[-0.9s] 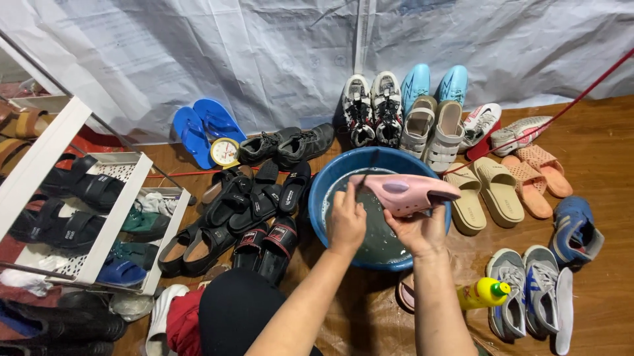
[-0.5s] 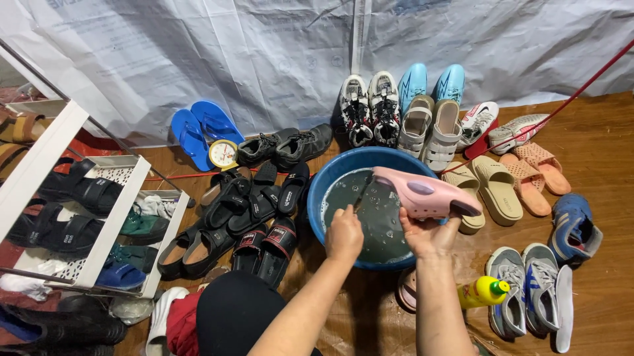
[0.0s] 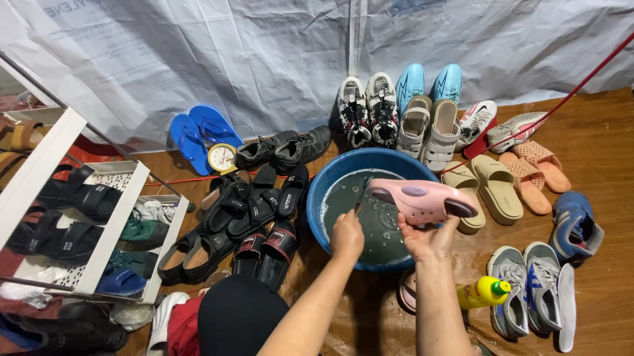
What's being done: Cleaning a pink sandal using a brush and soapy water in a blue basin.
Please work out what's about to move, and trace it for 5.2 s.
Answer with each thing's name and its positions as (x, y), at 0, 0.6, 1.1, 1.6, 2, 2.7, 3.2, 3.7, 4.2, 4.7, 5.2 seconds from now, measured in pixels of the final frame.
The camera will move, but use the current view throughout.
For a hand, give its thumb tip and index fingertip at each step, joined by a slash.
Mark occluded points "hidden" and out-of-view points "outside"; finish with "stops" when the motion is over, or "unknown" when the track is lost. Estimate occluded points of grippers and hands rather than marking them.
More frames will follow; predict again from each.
pink sandal with purple side patch: (421, 199) (434, 202) (415, 201) (413, 205) (421, 203) (422, 199) (422, 199) (420, 200) (420, 200) (412, 195) (410, 201)
black toothbrush: (362, 196) (388, 199) (417, 203) (401, 197) (371, 206) (375, 200) (366, 199) (366, 195) (367, 191) (368, 186) (361, 184)
left hand: (355, 221)/(354, 214) (354, 233)/(354, 234) (395, 225)/(398, 214) (385, 222)/(385, 207) (358, 229)/(357, 219) (363, 223)/(363, 214) (358, 225)/(358, 218) (350, 238)/(348, 240) (340, 220)/(340, 224) (348, 214)/(352, 196) (343, 209)/(346, 193)
right hand: (454, 202)/(427, 203) (465, 208)/(437, 209) (433, 207)/(420, 211) (420, 203)/(415, 210) (437, 201)/(426, 207) (449, 199)/(429, 206) (449, 201)/(428, 207) (449, 200)/(425, 206) (450, 203)/(426, 207) (441, 200)/(413, 206) (424, 201)/(421, 198)

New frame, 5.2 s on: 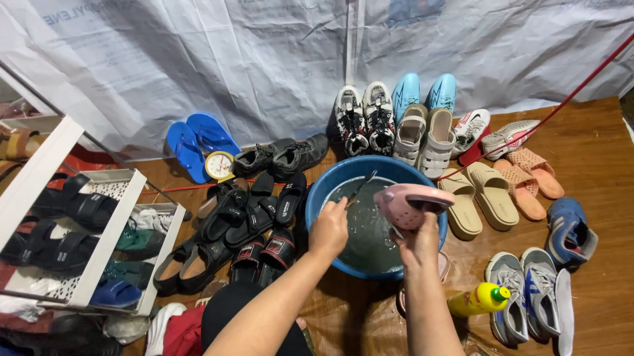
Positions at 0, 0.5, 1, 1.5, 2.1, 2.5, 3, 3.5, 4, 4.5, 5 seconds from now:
pink sandal with purple side patch: (409, 204) (399, 211) (408, 202) (390, 206) (370, 224) (368, 227) (373, 221) (367, 218) (368, 215) (369, 214) (388, 203)
black toothbrush: (361, 188) (384, 209) (365, 203) (354, 204) (348, 185) (353, 188) (340, 176) (351, 184) (355, 195) (367, 204) (365, 200)
left hand: (343, 213)/(346, 197) (359, 224)/(366, 212) (338, 216)/(345, 210) (329, 210)/(337, 206) (324, 190)/(326, 187) (329, 189)/(330, 189) (319, 182)/(321, 179) (326, 193)/(328, 191) (333, 201)/(336, 200) (339, 207)/(342, 205) (337, 210)/(339, 207)
right hand: (423, 203)/(420, 201) (401, 208)/(417, 209) (395, 219)/(432, 194) (384, 237)/(424, 185) (375, 255)/(396, 190) (376, 260)/(391, 191) (378, 254)/(404, 190) (370, 251)/(403, 186) (367, 247)/(407, 186) (369, 243)/(408, 185) (376, 226)/(428, 187)

